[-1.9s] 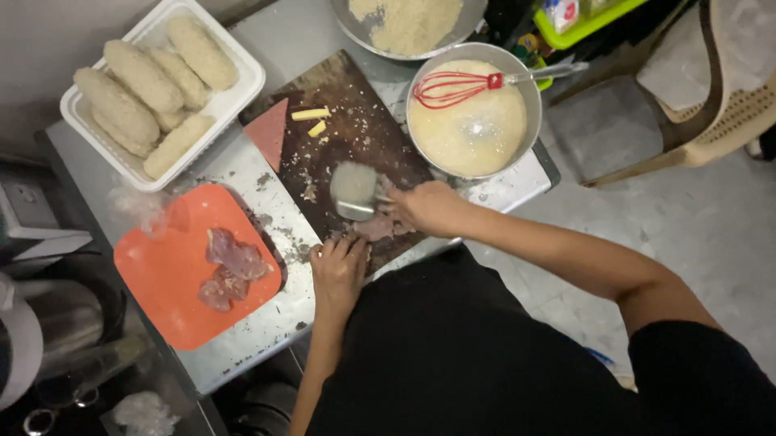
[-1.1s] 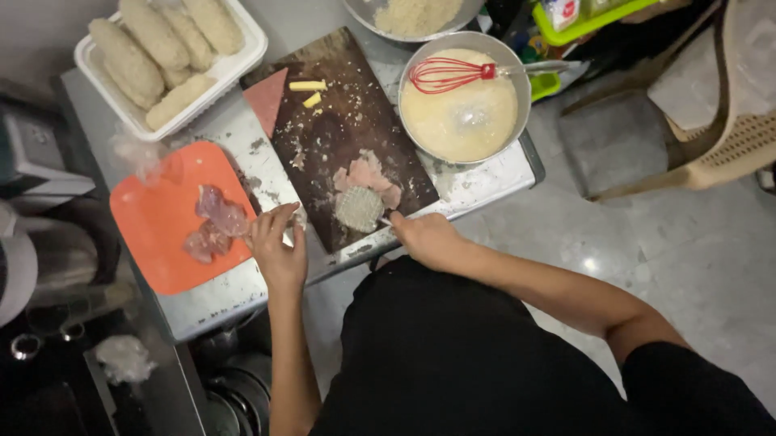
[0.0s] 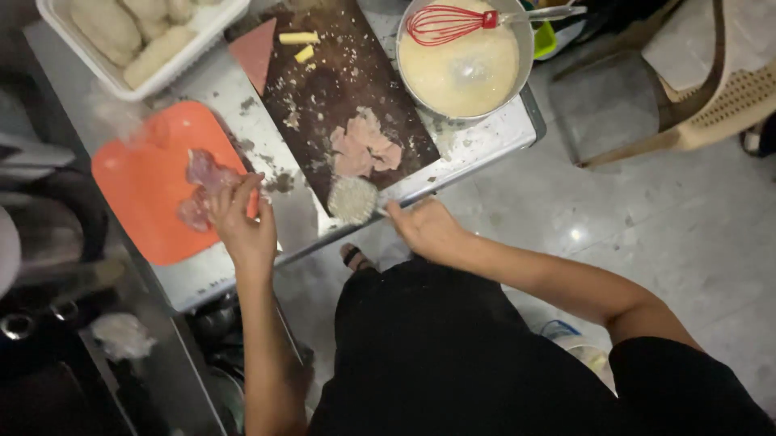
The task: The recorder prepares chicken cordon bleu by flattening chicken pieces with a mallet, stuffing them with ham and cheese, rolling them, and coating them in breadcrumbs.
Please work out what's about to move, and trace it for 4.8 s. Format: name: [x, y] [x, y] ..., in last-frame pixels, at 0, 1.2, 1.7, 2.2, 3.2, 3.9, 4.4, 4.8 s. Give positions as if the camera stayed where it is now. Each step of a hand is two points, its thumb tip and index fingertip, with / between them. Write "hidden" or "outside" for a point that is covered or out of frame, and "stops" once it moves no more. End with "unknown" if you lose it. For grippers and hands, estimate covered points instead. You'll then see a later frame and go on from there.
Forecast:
metal meat mallet: [366, 205] [438, 160] [411, 151] [401, 126] [400, 139] [396, 167] [385, 143] [356, 154]
flattened chicken piece: [364, 145] [349, 115] [334, 120] [332, 114] [317, 100] [288, 64] stops
left hand: [263, 201]/[259, 179] [370, 166]/[364, 145] [347, 189]/[352, 168] [351, 178]/[362, 158] [349, 177]/[358, 162] [275, 148]/[275, 134] [337, 185]/[336, 166] [319, 188]/[314, 172]
right hand: [398, 224]/[396, 211] [442, 188]/[451, 189] [421, 179]/[428, 171] [409, 155]/[421, 156] [408, 167]/[417, 156] [413, 187]/[418, 184] [394, 170]/[405, 164] [386, 173]/[390, 168]

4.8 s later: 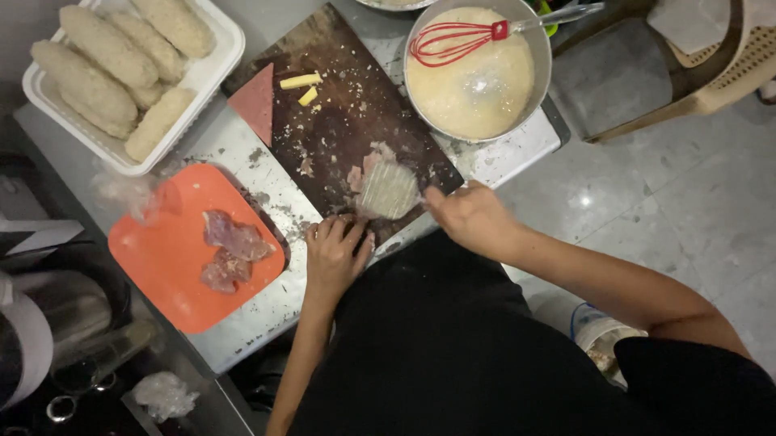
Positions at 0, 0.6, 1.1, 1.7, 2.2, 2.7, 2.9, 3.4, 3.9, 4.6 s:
metal meat mallet: [403, 195] [376, 209] [426, 133] [420, 142] [453, 148] [454, 150] [458, 151] [467, 149] [462, 149] [454, 151]
flattened chicken piece: [369, 170] [369, 170] [369, 170] [369, 170] [392, 176] [391, 174] [385, 179] stops
left hand: [370, 236]/[362, 220] [366, 244]/[357, 234] [344, 226]/[343, 208] [357, 201]/[353, 190] [378, 203]/[384, 191] [382, 201]/[386, 191] [395, 212]/[399, 202] [382, 154]/[385, 138] [329, 197]/[328, 188] [360, 205]/[356, 203]
right hand: [437, 210]/[440, 204] [429, 220]/[409, 196] [445, 169]/[454, 157] [434, 174]/[444, 163] [464, 177]/[476, 173] [465, 181]/[476, 176] [468, 179]/[480, 178] [478, 177]/[489, 178] [473, 179]/[484, 177] [468, 182]/[482, 180]

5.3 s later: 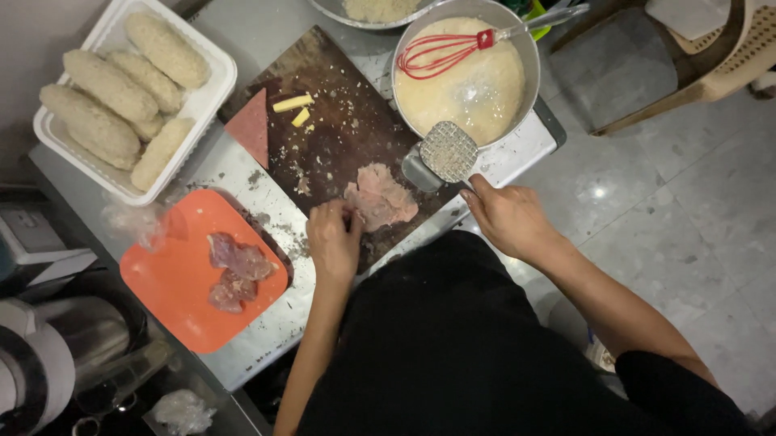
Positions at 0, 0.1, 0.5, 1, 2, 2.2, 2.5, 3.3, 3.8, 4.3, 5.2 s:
metal meat mallet: [451, 167] [449, 169] [433, 189] [387, 150] [185, 253] [178, 251] [178, 251] [178, 251] [178, 251] [188, 229] [182, 228]
left hand: [357, 216]/[350, 210] [357, 213]/[348, 206] [392, 221]/[397, 207] [337, 236]/[333, 211] [220, 218]/[202, 205] [260, 151]/[243, 143] [260, 127]/[225, 112] [243, 111]/[240, 113] [251, 127]/[235, 128] [235, 201]/[205, 190] [207, 212]/[190, 207]
right hand: [464, 196]/[476, 191] [464, 199]/[475, 193] [458, 210]/[466, 205] [411, 179]/[416, 165] [263, 244]/[256, 235] [363, 207]/[346, 191] [456, 178]/[453, 170] [453, 168]/[448, 159] [437, 173]/[434, 163] [438, 165]/[432, 158] [448, 161]/[444, 154]

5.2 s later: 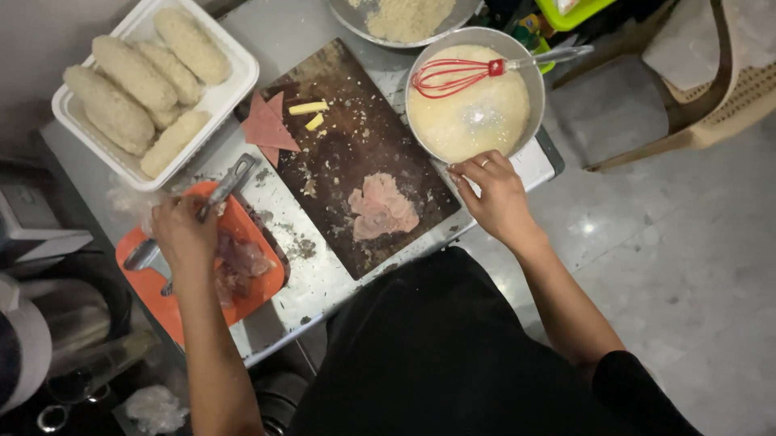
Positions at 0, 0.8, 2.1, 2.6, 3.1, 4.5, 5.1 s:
left hand: [216, 209]/[200, 202] [220, 204]/[212, 191] [366, 238]/[361, 218] [385, 236]/[378, 205] [385, 234]/[381, 204] [365, 237]/[361, 212] [373, 243]/[367, 213]
right hand: [457, 179]/[454, 173] [437, 185]/[433, 176] [401, 217]/[387, 197] [400, 217]/[389, 203] [401, 230]/[390, 204] [390, 219]/[372, 201] [397, 231]/[378, 211]

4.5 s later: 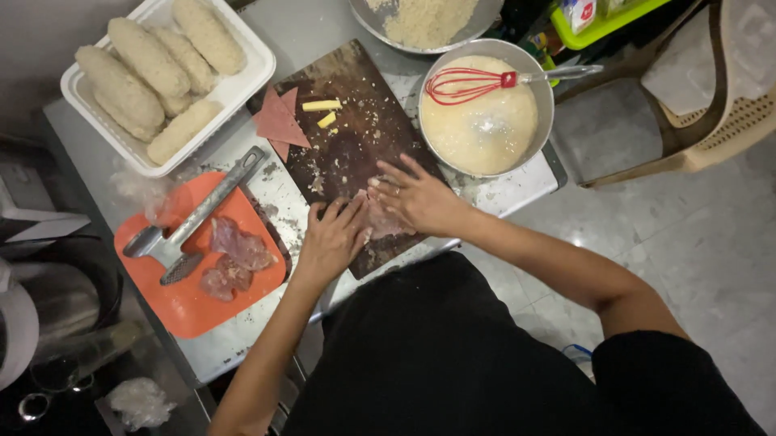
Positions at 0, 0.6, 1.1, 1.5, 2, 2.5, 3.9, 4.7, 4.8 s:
left hand: [367, 231]/[364, 205] [376, 237]/[371, 207] [382, 243]/[373, 210] [373, 230]/[371, 198] [365, 228]/[368, 200] [361, 230]/[366, 211] [359, 244]/[364, 230] [378, 240]/[372, 214] [377, 243]/[372, 218]
right hand: [393, 214]/[376, 195] [399, 226]/[381, 205] [400, 226]/[387, 210] [419, 187]/[401, 180] [418, 218]/[405, 208] [425, 221]/[410, 208] [423, 234]/[407, 221] [398, 219]/[383, 200] [399, 220]/[383, 200]

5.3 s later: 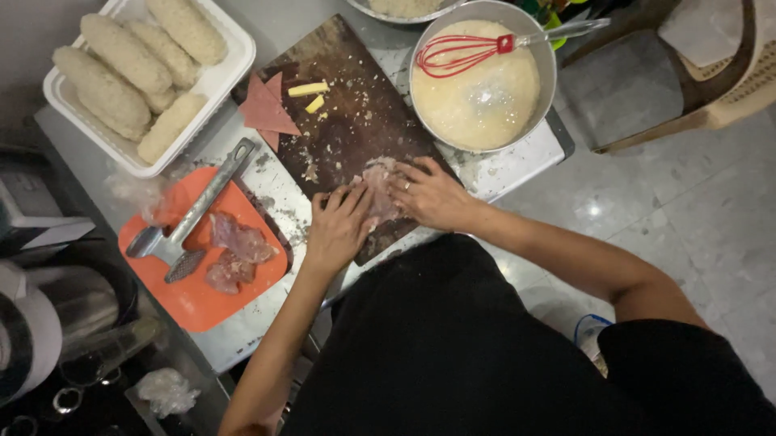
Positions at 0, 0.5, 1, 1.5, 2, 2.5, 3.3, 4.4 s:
triangular ham slice: [266, 109] [266, 109] [270, 96] [272, 92] [302, 93] [355, 96] [360, 98] [347, 110]
long cheese stick: [308, 88] [308, 88] [308, 88] [308, 88] [309, 65] [390, 28] [385, 75] [347, 121]
left hand: [375, 220]/[371, 191] [270, 175]/[264, 144] [248, 116]/[258, 96] [256, 104]/[261, 95] [293, 115]/[298, 107] [345, 108]/[350, 94] [361, 127]/[343, 91] [333, 136]/[326, 121]
right hand: [401, 206]/[390, 191] [406, 179]/[399, 165] [426, 157]/[419, 148] [330, 83]/[316, 67] [325, 74]/[326, 59] [411, 32]/[412, 22] [405, 82]/[406, 67] [369, 126]/[361, 111]

